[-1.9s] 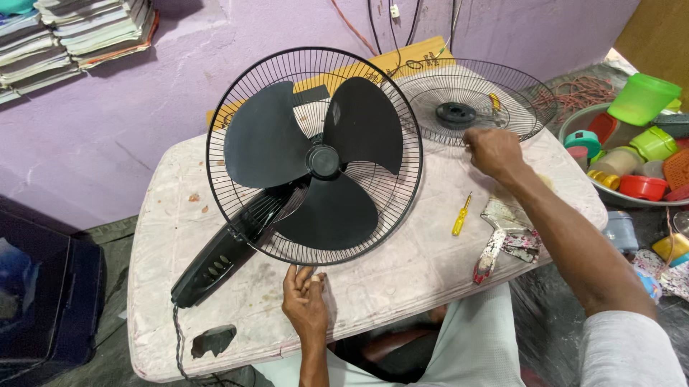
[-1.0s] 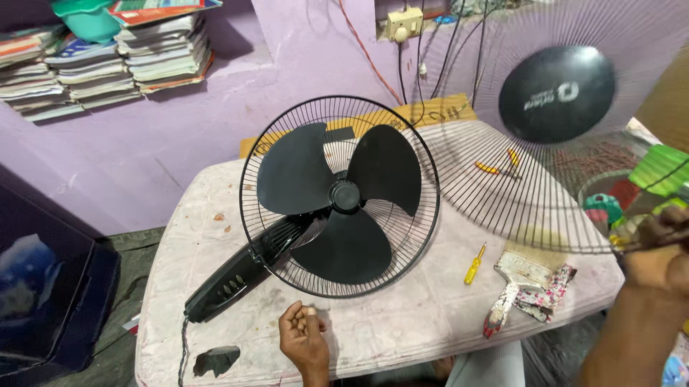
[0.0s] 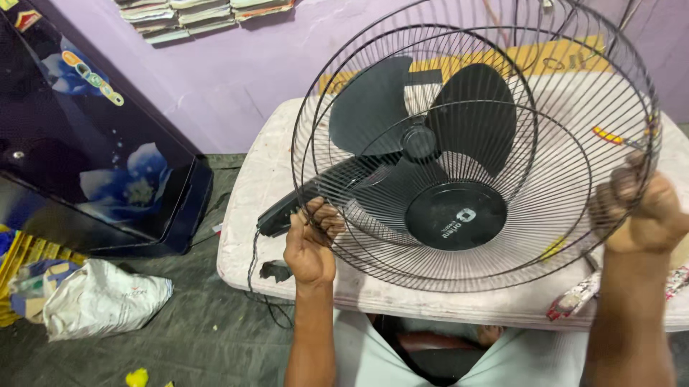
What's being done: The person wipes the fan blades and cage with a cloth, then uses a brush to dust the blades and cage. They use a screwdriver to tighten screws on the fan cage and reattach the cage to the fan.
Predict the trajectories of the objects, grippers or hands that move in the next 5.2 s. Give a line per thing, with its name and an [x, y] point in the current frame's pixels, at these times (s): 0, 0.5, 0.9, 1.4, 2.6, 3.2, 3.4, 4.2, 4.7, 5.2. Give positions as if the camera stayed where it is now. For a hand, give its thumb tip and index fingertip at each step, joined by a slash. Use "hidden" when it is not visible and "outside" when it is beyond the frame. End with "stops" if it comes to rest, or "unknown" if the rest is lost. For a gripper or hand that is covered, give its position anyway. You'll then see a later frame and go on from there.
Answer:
black wire front fan grille: [463, 172] [435, 160] [430, 139] [431, 142] [424, 144] [425, 147] [423, 147] [427, 148] [433, 144] [435, 143]
left hand: [288, 215]/[319, 200] [292, 201]/[306, 209] [316, 177]/[309, 167] [345, 184]/[310, 180] [343, 190]/[312, 187] [346, 190]/[314, 186] [345, 190]/[313, 186] [350, 192]/[317, 184] [349, 192]/[320, 183] [323, 201]/[318, 184]
right hand: [657, 195]/[632, 175] [557, 77]/[560, 69] [524, 120]/[552, 92] [524, 114]/[559, 92] [515, 118]/[547, 97] [513, 118]/[543, 101] [511, 119]/[541, 101] [515, 122]/[546, 106] [521, 120]/[548, 105] [524, 124]/[536, 110]

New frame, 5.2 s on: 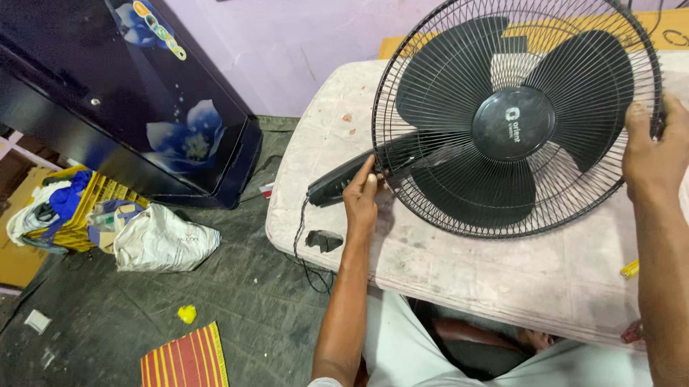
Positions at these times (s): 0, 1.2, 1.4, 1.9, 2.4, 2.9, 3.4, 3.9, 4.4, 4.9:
left hand: [375, 174]/[371, 156] [377, 163]/[383, 156] [377, 164]/[382, 157] [377, 163]/[382, 155] [380, 165]/[383, 156] [389, 186]/[388, 181] [389, 189]/[388, 182] [399, 202]/[397, 193] [404, 202]/[404, 195] [369, 112]/[372, 109]
right hand: [634, 109]/[653, 93] [382, 186]/[402, 132] [384, 184]/[401, 134] [383, 185]/[401, 133] [429, 204]/[407, 151] [426, 204]/[412, 160] [441, 169]/[476, 112] [507, 134]/[584, 75] [528, 133]/[604, 81] [538, 131]/[619, 66]

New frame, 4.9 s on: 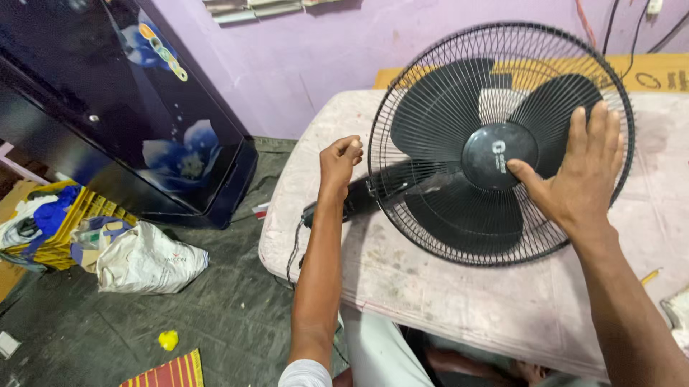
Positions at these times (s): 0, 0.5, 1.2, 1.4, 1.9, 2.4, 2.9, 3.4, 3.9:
black wire front fan grille: [500, 153] [493, 164] [491, 163] [486, 164] [486, 167] [490, 164] [492, 165] [495, 164] [493, 172]
left hand: [357, 141]/[360, 139] [373, 124]/[377, 121] [378, 100]/[381, 113] [410, 77]/[408, 84] [426, 84]/[417, 90] [410, 77]/[413, 85] [405, 84]/[404, 99] [419, 81]/[417, 93] [446, 84]/[433, 85]
right hand: [513, 166]/[583, 112] [506, 174]/[571, 120] [504, 173]/[572, 121] [531, 128]/[587, 98] [519, 62]/[552, 54] [519, 62]/[554, 47] [523, 70]/[556, 48] [529, 67]/[556, 54] [524, 63]/[551, 63]

